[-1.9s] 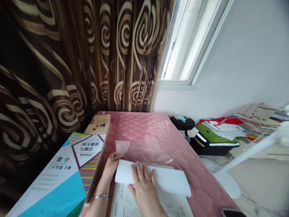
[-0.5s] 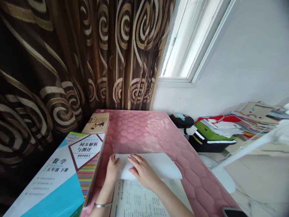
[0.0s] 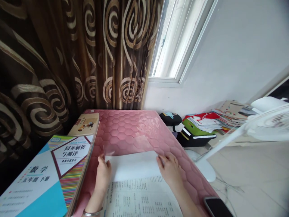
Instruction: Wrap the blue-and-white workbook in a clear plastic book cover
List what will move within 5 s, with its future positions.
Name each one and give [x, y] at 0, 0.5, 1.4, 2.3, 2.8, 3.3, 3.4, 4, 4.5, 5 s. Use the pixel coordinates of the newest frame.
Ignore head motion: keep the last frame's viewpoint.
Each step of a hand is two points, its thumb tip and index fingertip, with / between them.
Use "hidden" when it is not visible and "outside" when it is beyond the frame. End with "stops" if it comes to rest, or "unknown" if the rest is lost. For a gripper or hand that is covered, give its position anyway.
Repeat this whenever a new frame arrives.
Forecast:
open workbook: [139, 184] [139, 183] [139, 184] [141, 179] [140, 178] [141, 177] [140, 177] [141, 177] [141, 176] [140, 179]
clear plastic book cover: [131, 151] [132, 150] [131, 149] [136, 145] [135, 144] [137, 142] [136, 142] [133, 143] [133, 142] [132, 145]
left hand: [107, 160]/[104, 154] [107, 162]/[111, 161] [109, 162]/[113, 158] [139, 155]/[136, 148] [139, 155]/[137, 148] [139, 156]/[136, 147] [139, 156]/[136, 148] [139, 155]/[137, 148] [139, 154]/[137, 148] [108, 158]/[111, 158]
right hand: [158, 158]/[158, 157] [158, 154]/[154, 152] [155, 156]/[152, 154] [155, 152]/[150, 150] [153, 152]/[151, 148] unknown

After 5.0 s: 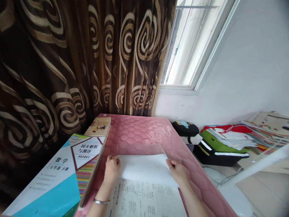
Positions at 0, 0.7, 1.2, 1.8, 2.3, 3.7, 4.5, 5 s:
left hand: [117, 159]/[119, 160] [116, 159]/[114, 164] [117, 159]/[114, 165] [116, 161]/[114, 170] [115, 164]/[113, 171] [116, 162]/[118, 169] [117, 161]/[119, 168] [116, 161]/[118, 166]
right hand: [167, 160]/[169, 168] [169, 163]/[170, 171] [169, 163]/[171, 171] [168, 162]/[170, 171] [165, 162]/[168, 171] [169, 165]/[170, 175] [170, 167]/[170, 175] [170, 166]/[169, 172]

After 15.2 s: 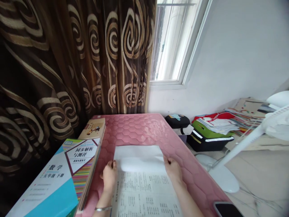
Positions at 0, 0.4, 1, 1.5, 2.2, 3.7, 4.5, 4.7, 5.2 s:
open workbook: [143, 178] [144, 179] [143, 178] [143, 177] [143, 177] [139, 168] [138, 175] stops
clear plastic book cover: [138, 151] [139, 152] [138, 151] [138, 151] [139, 151] [137, 143] [135, 148] stops
left hand: [113, 161]/[116, 166] [114, 161]/[117, 166] [114, 161]/[116, 166] [114, 160]/[117, 165] [114, 160]/[116, 165] [137, 189]/[138, 179] unknown
right hand: [165, 157]/[164, 163] [165, 157]/[164, 164] [164, 158]/[163, 163] [165, 156]/[164, 162] [164, 157]/[163, 161] [160, 146]/[161, 145] [132, 168]/[131, 158] [133, 168]/[131, 159] [147, 162]/[148, 153]

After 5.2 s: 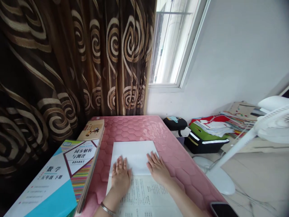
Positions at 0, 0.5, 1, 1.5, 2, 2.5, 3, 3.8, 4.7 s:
left hand: [127, 170]/[125, 159] [133, 153]/[131, 145] [130, 151]/[129, 144] [131, 149]/[129, 144] [127, 149]/[124, 142] [127, 148]/[125, 142] [121, 166]/[119, 158] stops
right hand: [146, 163]/[147, 155] [149, 162]/[149, 155] [131, 147]/[133, 142] [145, 147]/[148, 141] [144, 147]/[147, 142] [145, 146]/[147, 141] [137, 148]/[139, 144] [114, 149]/[117, 145] [128, 158]/[127, 151]

